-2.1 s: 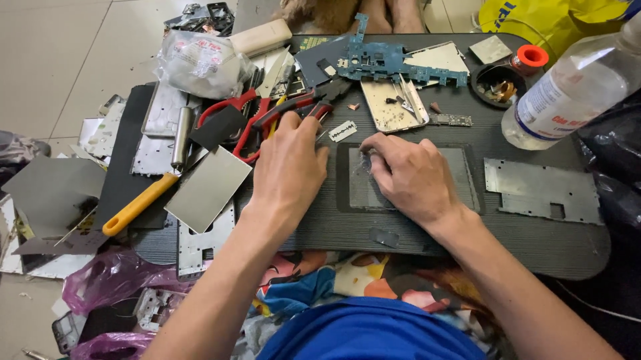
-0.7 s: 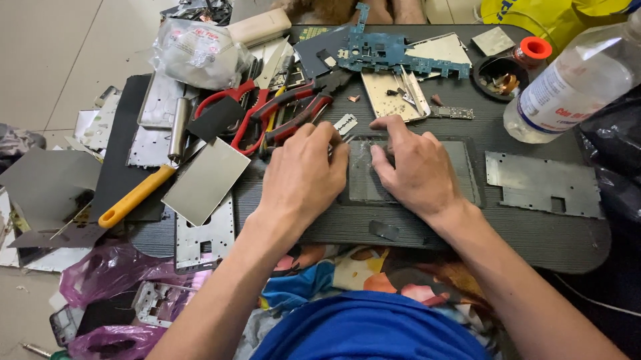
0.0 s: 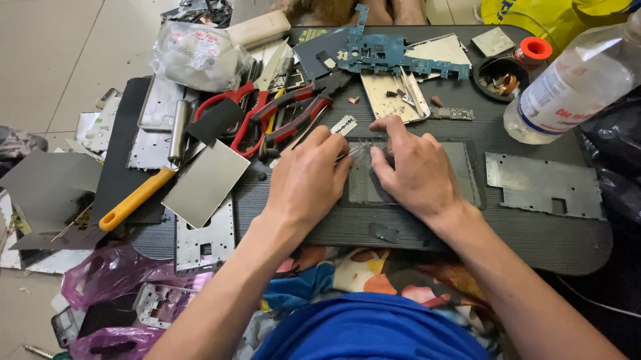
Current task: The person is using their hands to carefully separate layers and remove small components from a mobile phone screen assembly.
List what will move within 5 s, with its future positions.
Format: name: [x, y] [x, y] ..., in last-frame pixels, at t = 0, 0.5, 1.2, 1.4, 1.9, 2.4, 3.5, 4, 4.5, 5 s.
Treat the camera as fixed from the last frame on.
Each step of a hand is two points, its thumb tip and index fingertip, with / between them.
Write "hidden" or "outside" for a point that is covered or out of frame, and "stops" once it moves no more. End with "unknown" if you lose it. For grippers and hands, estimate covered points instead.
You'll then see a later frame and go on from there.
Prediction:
metal tweezers: [344, 156] [349, 154] [347, 154] [347, 154] [344, 143] [363, 116] [335, 145] [331, 153] [340, 149] [341, 147]
left hand: [346, 161]/[342, 155] [344, 160]/[341, 156] [344, 159]/[344, 157] [344, 161]/[343, 158] [348, 150]/[344, 146] [368, 122]/[365, 124] [342, 152]/[337, 148] [339, 163]/[339, 150] [343, 154]/[344, 149] [342, 155]/[345, 151]
right hand: [377, 150]/[377, 126] [377, 149]/[377, 128] [376, 148]/[377, 128] [376, 148]/[376, 130] [378, 148]/[378, 132] [392, 132]/[384, 119] [377, 148]/[371, 138] [379, 146]/[372, 137] [377, 149]/[380, 151] [379, 149]/[380, 151]

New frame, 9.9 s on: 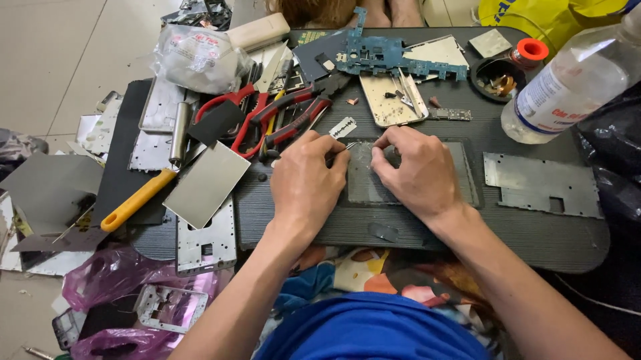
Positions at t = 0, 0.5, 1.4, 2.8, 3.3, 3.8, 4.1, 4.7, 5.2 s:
right hand: [377, 150]/[379, 152] [377, 151]/[379, 152] [377, 148]/[379, 152] [377, 150]/[379, 152] [377, 148]/[379, 152] [376, 150]/[379, 153] [376, 149]/[379, 154] [369, 149]/[372, 137] [386, 122]/[388, 131]

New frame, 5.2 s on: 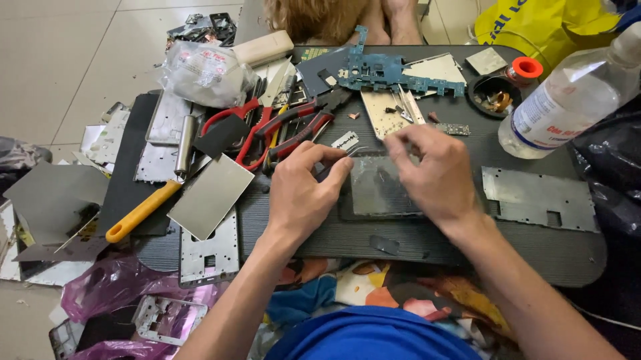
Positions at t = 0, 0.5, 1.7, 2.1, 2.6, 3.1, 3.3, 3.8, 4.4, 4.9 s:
right hand: [388, 134]/[389, 143] [392, 113]/[388, 120] [378, 164]/[385, 160] stops

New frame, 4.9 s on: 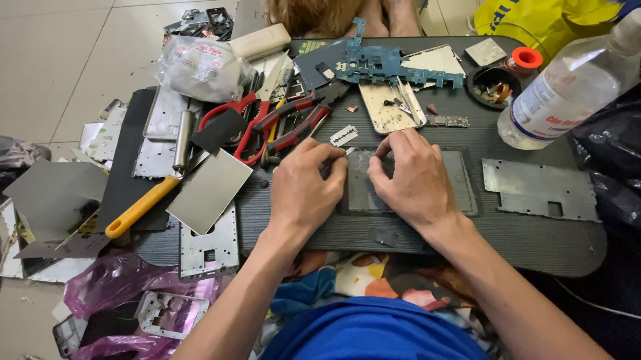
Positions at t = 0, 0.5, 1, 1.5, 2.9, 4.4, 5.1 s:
right hand: [377, 157]/[381, 156] [377, 157]/[381, 156] [376, 158]/[381, 157] [377, 158]/[381, 157] [376, 158]/[381, 157] [380, 140]/[383, 146] [380, 114]/[382, 113]

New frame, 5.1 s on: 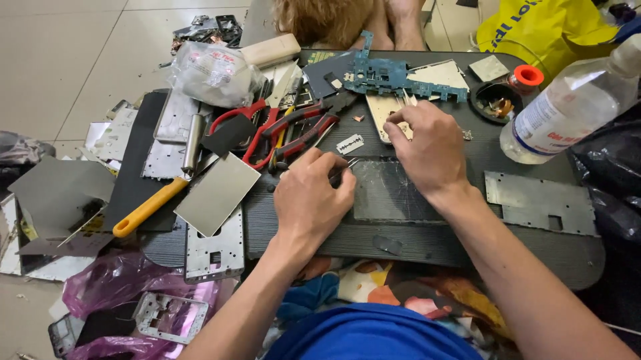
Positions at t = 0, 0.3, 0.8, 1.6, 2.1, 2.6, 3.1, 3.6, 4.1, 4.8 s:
right hand: [388, 125]/[390, 124] [384, 154]/[389, 153] [384, 164]/[387, 163] [386, 163]/[389, 161] [386, 163]/[389, 161] [386, 163]/[389, 161] [383, 163]/[387, 158] [388, 155]/[391, 159] [381, 163]/[384, 163] [401, 115]/[407, 120]

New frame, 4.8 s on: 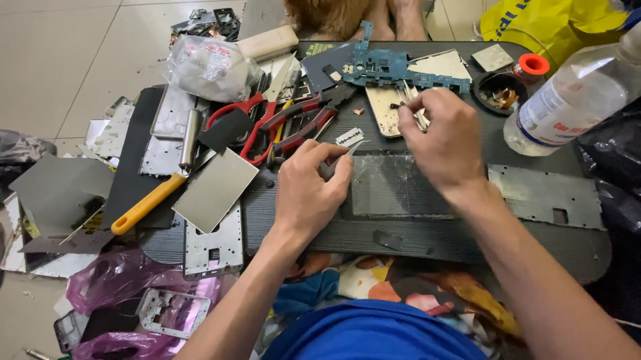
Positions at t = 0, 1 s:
metal tweezers: [350, 152] [330, 159]
left hand: [346, 160]/[348, 152] [329, 171]/[325, 162]
right hand: [402, 107]/[409, 112] [387, 158]/[396, 149]

